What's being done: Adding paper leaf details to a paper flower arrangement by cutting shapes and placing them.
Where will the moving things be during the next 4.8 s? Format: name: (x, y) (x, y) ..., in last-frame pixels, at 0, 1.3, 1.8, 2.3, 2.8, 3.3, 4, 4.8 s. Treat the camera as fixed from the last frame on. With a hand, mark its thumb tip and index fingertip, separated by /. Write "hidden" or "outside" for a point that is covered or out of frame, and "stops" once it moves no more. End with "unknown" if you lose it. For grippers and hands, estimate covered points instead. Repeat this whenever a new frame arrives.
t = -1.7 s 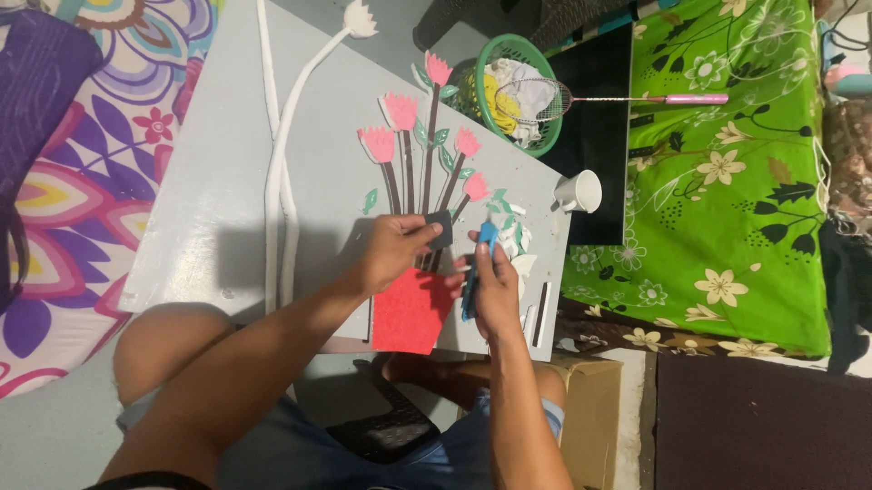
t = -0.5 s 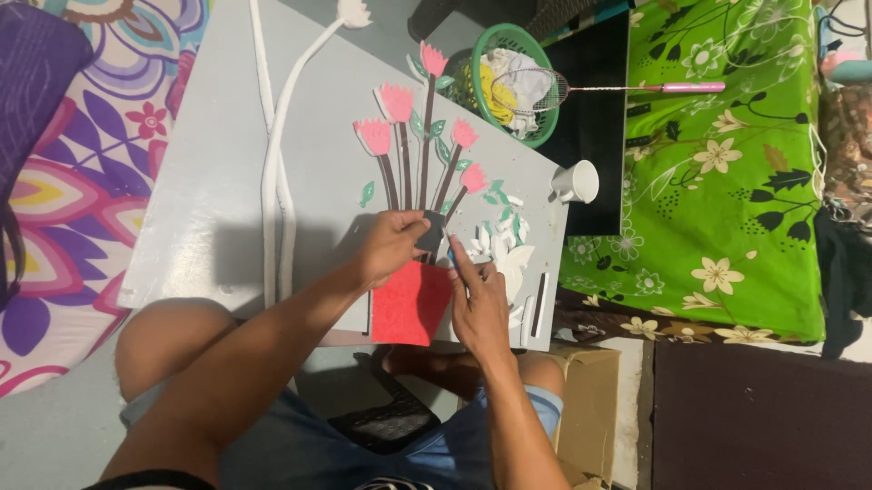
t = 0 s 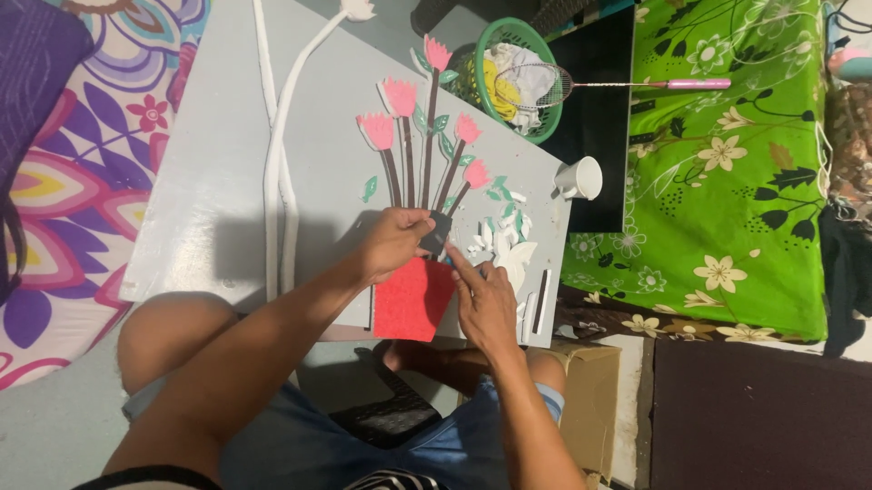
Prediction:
blue utility knife: (474, 271) hidden hidden hidden (456, 272) (469, 300) (468, 271) (469, 276)
right hand: (454, 274)/(444, 247) (465, 278)/(447, 253) (469, 275)/(451, 252) (467, 275)/(451, 253) (461, 276)/(446, 254) (478, 274)/(453, 266) (452, 253)/(459, 292) (455, 257)/(460, 293)

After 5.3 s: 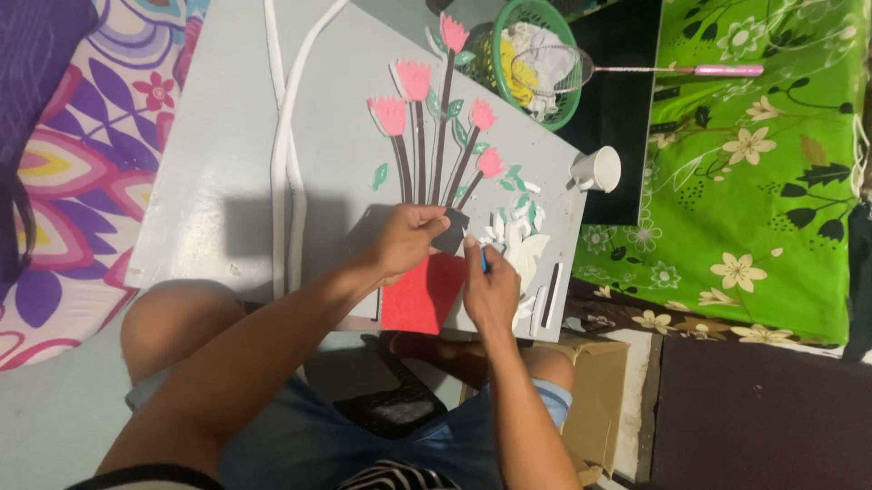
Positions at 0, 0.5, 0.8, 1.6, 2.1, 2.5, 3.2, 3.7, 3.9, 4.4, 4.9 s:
blue utility knife: (484, 261) (476, 266) (478, 262) (471, 270) (471, 266) (479, 256) (485, 256) (489, 274) (492, 272) (488, 287) hidden
right hand: (467, 244)/(469, 281) (461, 247)/(467, 285) (464, 246)/(468, 281) (460, 244)/(459, 286) (460, 239)/(457, 279) (468, 231)/(465, 272) (474, 237)/(467, 265) (467, 272)/(458, 245) (463, 272)/(453, 247) stops

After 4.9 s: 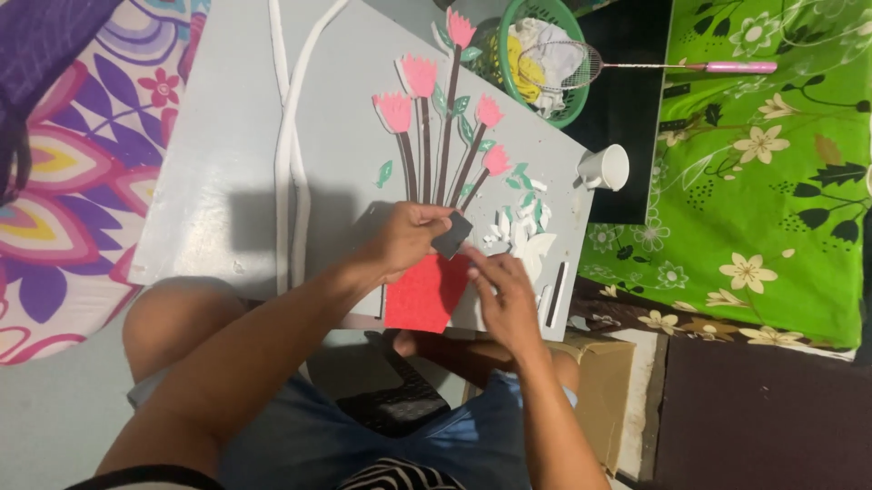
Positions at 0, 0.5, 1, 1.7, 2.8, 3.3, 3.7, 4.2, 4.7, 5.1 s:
blue utility knife: hidden hidden hidden (510, 258) (500, 273) (484, 262) (477, 256) stops
dark sandpaper square: (452, 234) (452, 234) (448, 233) hidden (554, 265) stops
green paper leaf: hidden hidden hidden hidden (458, 212) (465, 215) (472, 198) (474, 197) (471, 200) (470, 204)
left hand: (454, 223)/(455, 210) (450, 225)/(454, 215) (448, 224)/(450, 213) (447, 227)/(452, 217) (460, 225)/(459, 196) (460, 211)/(464, 187) (468, 199)/(478, 183) (465, 200)/(477, 186) (460, 203)/(472, 188) (460, 205)/(469, 189)
right hand: (470, 271)/(461, 246) (462, 276)/(453, 253) (461, 274)/(451, 248) (482, 252)/(495, 241) (506, 258)/(501, 242) (489, 249)/(494, 215) (474, 257)/(485, 215) (473, 250)/(481, 213) (475, 250)/(479, 216) (475, 256)/(477, 224)

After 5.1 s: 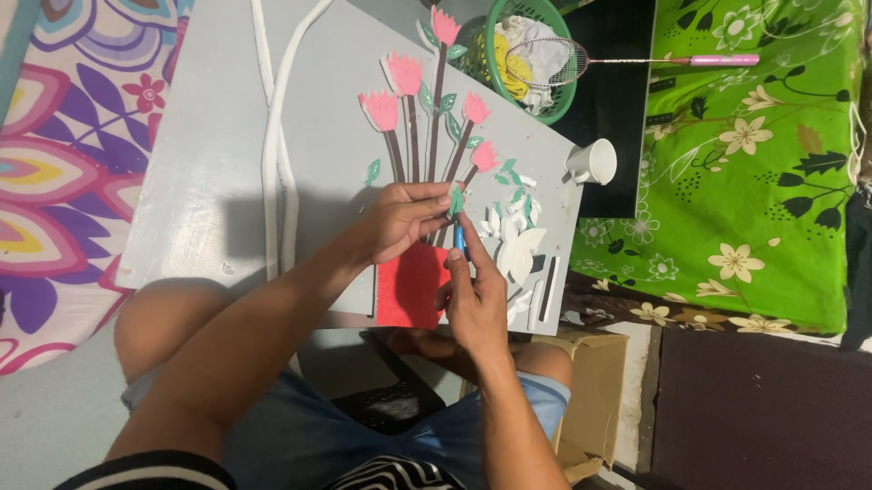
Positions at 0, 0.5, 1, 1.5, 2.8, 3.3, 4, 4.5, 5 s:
blue utility knife: (459, 248) (460, 250) (459, 256) (462, 252) (460, 261) (467, 255) (461, 268) (489, 286) (483, 281)
right hand: (459, 253)/(461, 220) (460, 257)/(461, 224) (459, 266)/(460, 232) (465, 258)/(465, 225) (463, 270)/(462, 237) (470, 261)/(471, 227) (463, 274)/(464, 241) (499, 254)/(491, 226) (480, 240)/(476, 222)

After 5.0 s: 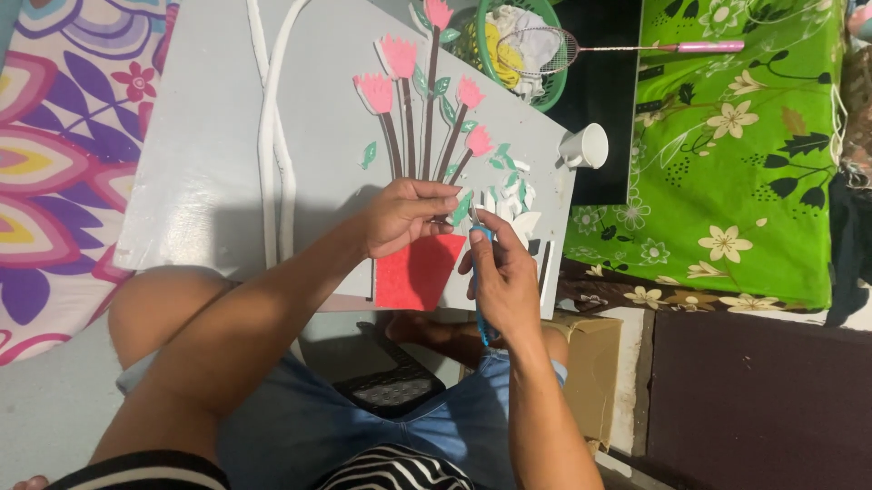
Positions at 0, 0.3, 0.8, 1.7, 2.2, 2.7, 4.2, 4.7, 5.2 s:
blue utility knife: (480, 275) (479, 275) (479, 271) (476, 257) (474, 266) (480, 262) (456, 248) (474, 250) (476, 238)
green paper leaf: (461, 208) (461, 211) (460, 211) (459, 194) stops
left hand: (450, 205)/(463, 194) (453, 206)/(465, 195) (453, 206)/(465, 192) (452, 192)/(460, 176) (447, 186)/(456, 172) stops
right hand: (477, 235)/(472, 217) (478, 235)/(472, 218) (474, 234)/(469, 219) (466, 227)/(465, 206) (461, 230)/(460, 200) (483, 238)/(477, 202) (439, 240)/(445, 230) (465, 246)/(459, 235) (474, 224)/(470, 199)

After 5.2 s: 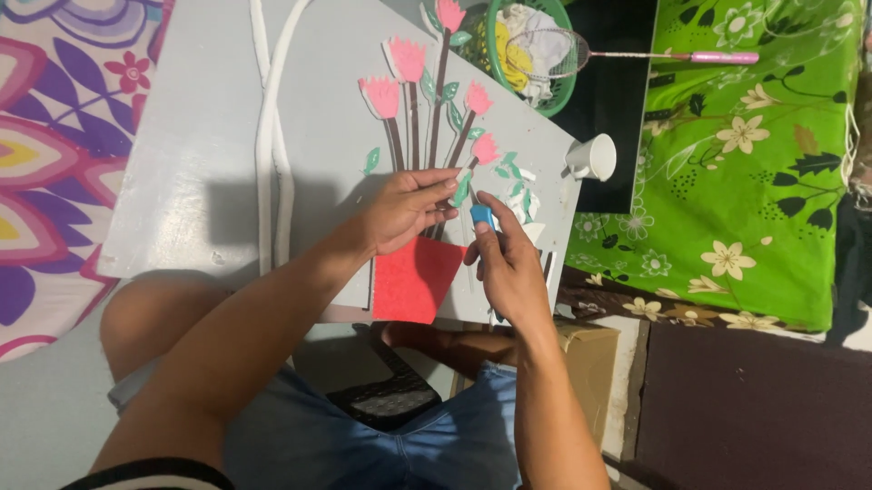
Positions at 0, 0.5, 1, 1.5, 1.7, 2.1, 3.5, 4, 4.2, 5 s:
blue utility knife: (485, 238) (479, 246) (489, 228) (491, 237) (495, 253) (486, 250) (481, 235) (477, 233) (475, 239) (476, 264)
right hand: (485, 224)/(480, 198) (478, 239)/(470, 217) (470, 203)/(468, 205) (477, 218)/(479, 205) (504, 231)/(487, 209) (494, 238)/(474, 213) (479, 242)/(481, 207) (476, 243)/(475, 215) (477, 248)/(473, 220) (494, 239)/(478, 213)

